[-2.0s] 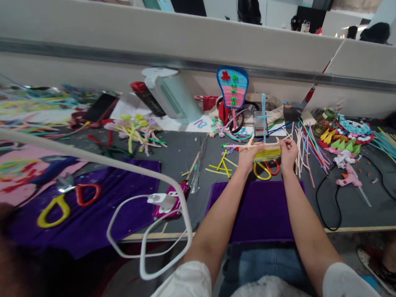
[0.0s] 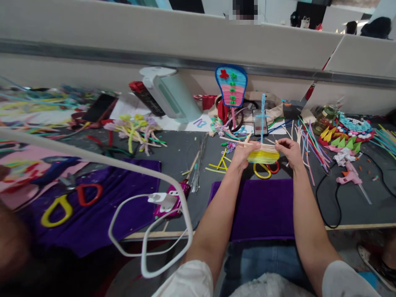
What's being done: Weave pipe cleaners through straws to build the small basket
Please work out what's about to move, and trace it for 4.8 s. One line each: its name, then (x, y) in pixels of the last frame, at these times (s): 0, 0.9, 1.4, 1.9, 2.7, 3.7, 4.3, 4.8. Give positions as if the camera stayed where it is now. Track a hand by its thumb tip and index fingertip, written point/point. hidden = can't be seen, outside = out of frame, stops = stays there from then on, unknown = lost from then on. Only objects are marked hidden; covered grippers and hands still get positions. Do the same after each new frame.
right hand: (276, 146)/(277, 144) (275, 149)/(268, 145) (275, 144)/(275, 142) (278, 141)/(280, 141) (279, 140)/(280, 140) (280, 139)/(282, 141) (276, 144)/(277, 138) (275, 142)/(275, 141)

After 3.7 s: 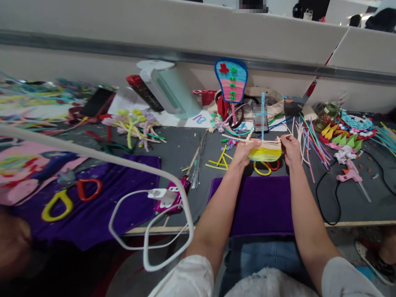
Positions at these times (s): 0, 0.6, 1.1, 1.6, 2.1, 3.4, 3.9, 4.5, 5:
left hand: (262, 143)/(260, 142) (261, 141)/(258, 141) (261, 139)/(257, 139) (261, 140)/(258, 139) (261, 140)/(258, 139) (262, 141)/(259, 140) (261, 141)/(259, 139) (254, 136)/(252, 139) (252, 136)/(248, 139)

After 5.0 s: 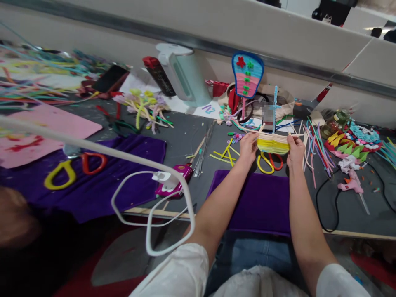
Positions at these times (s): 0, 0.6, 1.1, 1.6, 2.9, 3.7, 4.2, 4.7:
left hand: (260, 133)/(256, 136) (262, 133)/(259, 134) (265, 134)/(262, 135) (262, 133)/(258, 136) (269, 135)/(266, 137) (279, 142)/(274, 140) (275, 140)/(272, 139) (274, 139)/(271, 137)
right hand: (288, 136)/(290, 139) (289, 136)/(288, 137) (279, 139)/(279, 140) (276, 139)/(276, 141) (281, 138)/(281, 139) (282, 137)/(282, 139) (276, 140)/(275, 139) (290, 135)/(290, 133)

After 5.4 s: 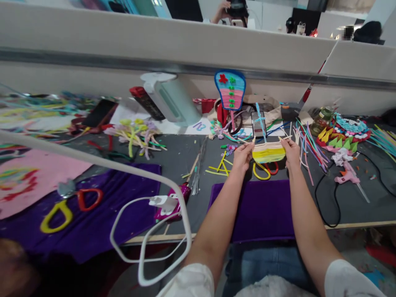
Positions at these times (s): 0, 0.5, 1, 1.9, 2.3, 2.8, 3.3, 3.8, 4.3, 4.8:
yellow and pink woven pipe cleaner basket: (269, 153) (267, 150) (233, 136) (235, 136) (255, 145) (264, 152) (266, 151) (266, 153) (266, 155) (259, 156)
scissors with yellow and red handles: (264, 167) (264, 167) (257, 162) (255, 163) (262, 167) stops
left hand: (256, 143)/(252, 145) (252, 142)/(250, 144) (215, 133)/(219, 133) (215, 133)/(218, 134) (238, 135)/(237, 138) (251, 139)/(252, 141) (243, 136)/(228, 131) (269, 150)/(267, 140) (268, 147)/(268, 143) (260, 142)/(260, 142)
right hand: (281, 140)/(282, 143) (284, 138)/(282, 141) (261, 170)/(261, 160) (267, 167)/(260, 157) (275, 139)/(273, 139) (279, 138)/(276, 139) (277, 139)/(275, 140) (268, 142)/(268, 140) (268, 143)/(269, 144) (263, 150)/(259, 147)

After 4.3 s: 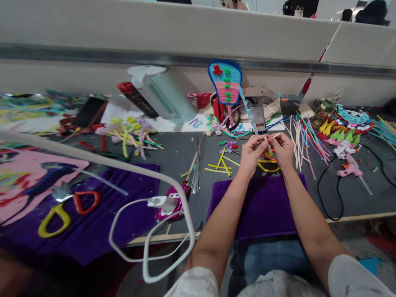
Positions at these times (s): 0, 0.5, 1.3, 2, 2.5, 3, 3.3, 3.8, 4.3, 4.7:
yellow and pink woven pipe cleaner basket: (267, 151) (260, 151) (261, 150) (262, 150) (261, 151) (259, 152) (263, 157) (263, 160) stops
left hand: (269, 142)/(269, 138) (260, 137)/(260, 138) (261, 139)/(262, 133) (261, 140)/(261, 141) (259, 142)/(260, 145) (256, 141)/(257, 142) stops
right hand: (269, 138)/(270, 139) (264, 146)/(259, 142) (265, 144)/(260, 139) (266, 143)/(264, 145) (268, 144)/(264, 145) (267, 147)/(263, 148) (267, 141)/(267, 143) (266, 141)/(267, 144) stops

